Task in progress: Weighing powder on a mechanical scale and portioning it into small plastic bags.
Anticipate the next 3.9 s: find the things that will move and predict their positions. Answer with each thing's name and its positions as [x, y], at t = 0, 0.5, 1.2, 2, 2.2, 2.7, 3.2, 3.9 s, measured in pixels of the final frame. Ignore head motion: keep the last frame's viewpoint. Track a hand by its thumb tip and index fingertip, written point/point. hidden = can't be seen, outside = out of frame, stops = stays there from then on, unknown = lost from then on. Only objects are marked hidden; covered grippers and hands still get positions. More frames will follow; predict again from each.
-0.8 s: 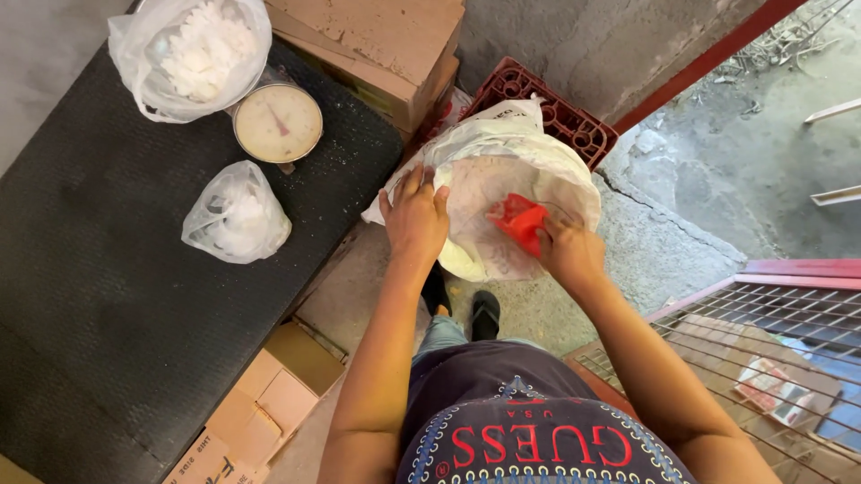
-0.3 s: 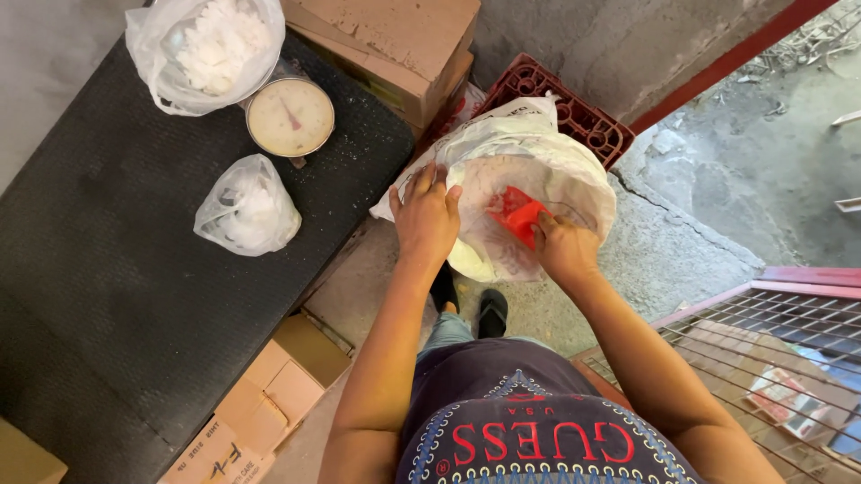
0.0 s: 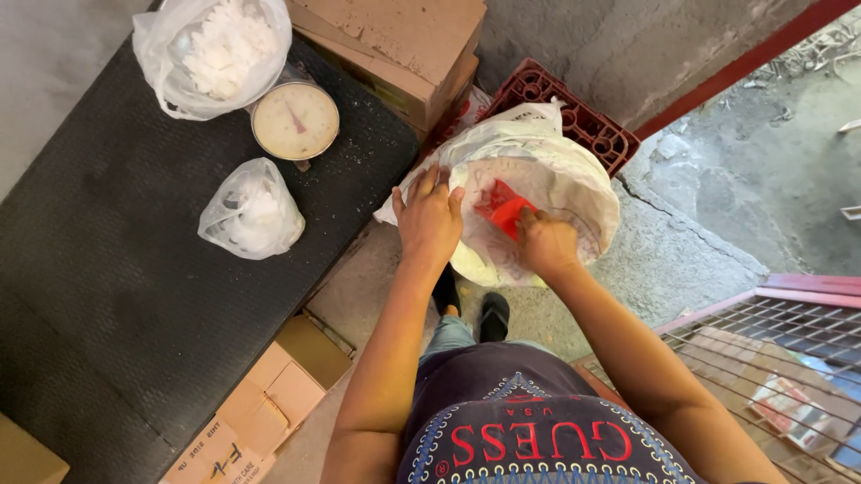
red plastic scoop: [504, 210] [497, 203] [512, 234] [329, 100] [227, 24] outside [363, 94] [498, 223]
left hand: [460, 191]/[444, 173] [459, 193]/[445, 174] [453, 202]/[437, 181] [264, 122]/[243, 96] [233, 100]/[215, 70] [214, 97]/[199, 67] [334, 154]/[329, 126] [427, 232]/[417, 202]
right hand: [519, 225]/[524, 212] [511, 215]/[516, 204] [543, 252]/[549, 235] [375, 104]/[373, 75] [260, 29]/[263, 11] outside [399, 92]/[408, 72] [527, 235]/[524, 218]

